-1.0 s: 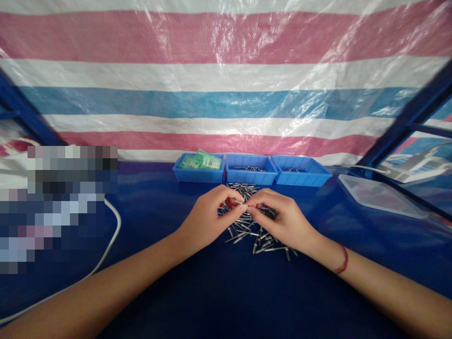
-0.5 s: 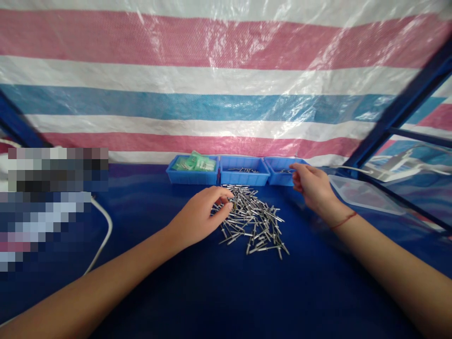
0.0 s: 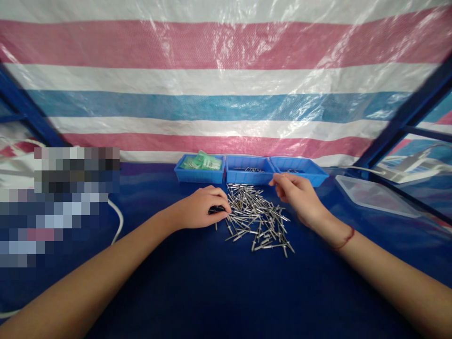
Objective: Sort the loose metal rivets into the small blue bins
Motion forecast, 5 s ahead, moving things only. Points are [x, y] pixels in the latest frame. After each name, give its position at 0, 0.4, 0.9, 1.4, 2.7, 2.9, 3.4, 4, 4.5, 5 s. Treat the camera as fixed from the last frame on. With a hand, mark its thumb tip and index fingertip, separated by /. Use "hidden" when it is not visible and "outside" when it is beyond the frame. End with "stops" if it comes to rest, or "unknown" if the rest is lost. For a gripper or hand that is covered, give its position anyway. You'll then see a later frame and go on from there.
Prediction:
silver metal rivet: hidden hidden hidden [242, 204] [247, 203] [265, 183] [291, 170] hidden hidden hidden
left hand: [227, 214]/[230, 216] [230, 207]/[228, 211] [229, 205]/[230, 209] [243, 208]/[245, 203] [242, 205]/[242, 208] [238, 201]/[243, 194] [232, 216]/[235, 216] [238, 206]/[238, 208] [241, 203]/[243, 205] [240, 202]/[242, 202]
right hand: [273, 174]/[271, 187] [251, 205]/[261, 220] [249, 207]/[254, 221] [247, 210]/[244, 215] [255, 209]/[252, 210] [275, 183]/[272, 187] [297, 167]/[297, 164] [250, 212]/[245, 212] [249, 209]/[243, 209] [251, 206]/[246, 207]

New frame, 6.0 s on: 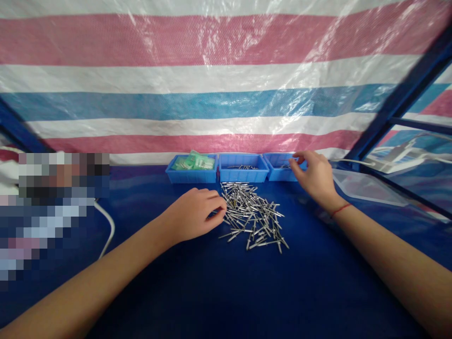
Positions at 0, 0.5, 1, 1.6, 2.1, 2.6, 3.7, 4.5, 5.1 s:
silver metal rivet: hidden hidden [238, 203] [238, 202] [238, 198] [250, 185] hidden hidden hidden
left hand: [223, 211]/[223, 215] [230, 213]/[227, 216] [236, 204]/[236, 193] [234, 201]/[236, 198] [232, 199]/[234, 199] [233, 202]/[235, 191] [234, 223]/[229, 224] [235, 202]/[237, 201] [233, 201]/[236, 201]
right hand: [292, 161]/[292, 159] [256, 187]/[255, 192] [242, 209]/[240, 213] [240, 209]/[240, 214] [245, 202]/[245, 204] [261, 185]/[262, 190] [245, 208]/[246, 214] [241, 201]/[241, 208] [241, 203]/[241, 208]

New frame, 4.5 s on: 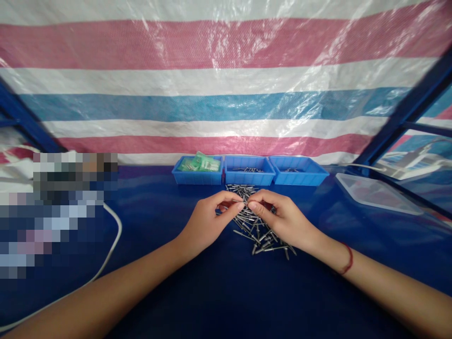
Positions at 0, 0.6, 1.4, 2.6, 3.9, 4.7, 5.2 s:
silver metal rivet: [245, 202] [244, 202] [296, 164] hidden hidden hidden hidden
silver metal rivet: hidden hidden hidden [246, 205] [274, 165] hidden hidden
left hand: [242, 205]/[244, 204] [240, 204]/[242, 204] [251, 240]/[245, 230] [243, 208]/[242, 210] [246, 214]/[246, 208] [243, 215]/[242, 218] [242, 209]/[243, 211]
right hand: [249, 204]/[248, 211] [249, 206]/[248, 211] [300, 160]/[299, 161] [250, 206]/[248, 207] [276, 172]/[275, 177] [253, 206]/[253, 210] [250, 206]/[247, 204]

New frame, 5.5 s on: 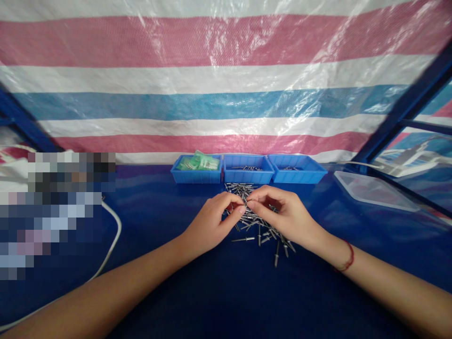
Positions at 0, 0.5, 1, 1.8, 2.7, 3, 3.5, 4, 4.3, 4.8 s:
silver metal rivet: [245, 202] [239, 204] [248, 189] hidden hidden hidden hidden hidden hidden hidden
silver metal rivet: hidden hidden hidden hidden [243, 201] [242, 200] [246, 199] [286, 165] [290, 168] hidden
left hand: [244, 209]/[244, 209] [241, 207]/[237, 209] [247, 214]/[242, 202] [240, 210]/[239, 214] [237, 200]/[239, 198] [237, 201]/[239, 200] [239, 203]/[240, 204] [241, 207]/[245, 205] [277, 283]/[295, 267] [257, 238]/[257, 236]
right hand: [249, 205]/[246, 202] [249, 204]/[246, 206] [253, 196]/[249, 200] [266, 179]/[263, 186] [248, 205]/[245, 211] [246, 205]/[244, 208] [252, 203]/[250, 202] [289, 162]/[288, 164] [297, 163]/[297, 160] [279, 177]/[278, 170]

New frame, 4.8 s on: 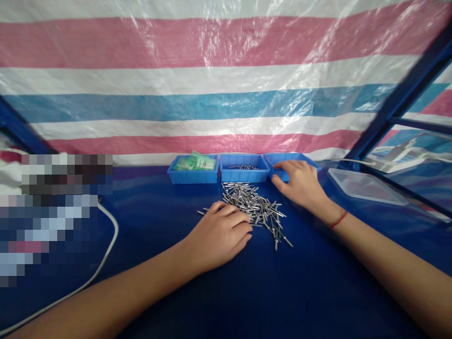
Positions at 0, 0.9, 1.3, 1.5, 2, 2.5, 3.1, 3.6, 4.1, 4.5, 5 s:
silver metal rivet: hidden [238, 198] [240, 200] [239, 201] [270, 159] hidden hidden hidden hidden hidden hidden
left hand: [253, 235]/[253, 234] [234, 202]/[238, 195] [240, 207]/[242, 201] [238, 206]/[240, 204] [238, 206]/[241, 190] [245, 222]/[248, 217] [241, 220]/[239, 217] [239, 217]/[239, 219] [237, 205]/[237, 206] [237, 205]/[235, 202] [242, 209]/[242, 201]
right hand: [274, 175]/[274, 169] [246, 203]/[240, 199] [246, 202]/[243, 202] [248, 204]/[242, 204] [278, 166]/[276, 170] [287, 166]/[287, 167] [247, 211]/[249, 215] [247, 215]/[243, 214] [243, 211]/[238, 204] [244, 208]/[239, 206] [247, 204]/[241, 204]

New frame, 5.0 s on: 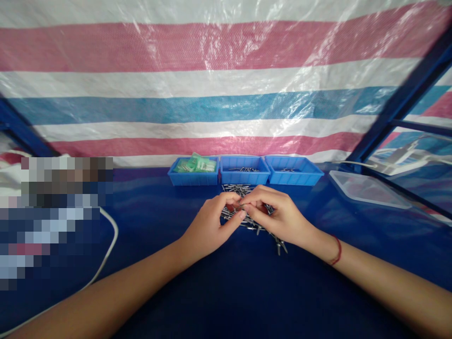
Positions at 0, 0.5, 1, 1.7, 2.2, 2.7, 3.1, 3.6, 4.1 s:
silver metal rivet: [239, 206] [235, 204] [287, 169] hidden hidden hidden hidden hidden hidden
silver metal rivet: hidden hidden hidden hidden hidden [240, 207] [240, 203] [241, 203] [250, 191]
left hand: [242, 212]/[242, 204] [239, 208]/[237, 208] [243, 220]/[247, 211] [237, 222]/[239, 221] [241, 219]/[240, 221] [238, 211]/[238, 199] [236, 204]/[237, 204] [236, 205]/[237, 204] [239, 210]/[240, 196]
right hand: [247, 208]/[241, 207] [248, 208]/[243, 209] [291, 165]/[290, 165] [253, 204]/[253, 209] [245, 219]/[248, 223] [248, 211]/[248, 217] [245, 209]/[243, 214] [245, 207]/[242, 210] [259, 193]/[256, 195]

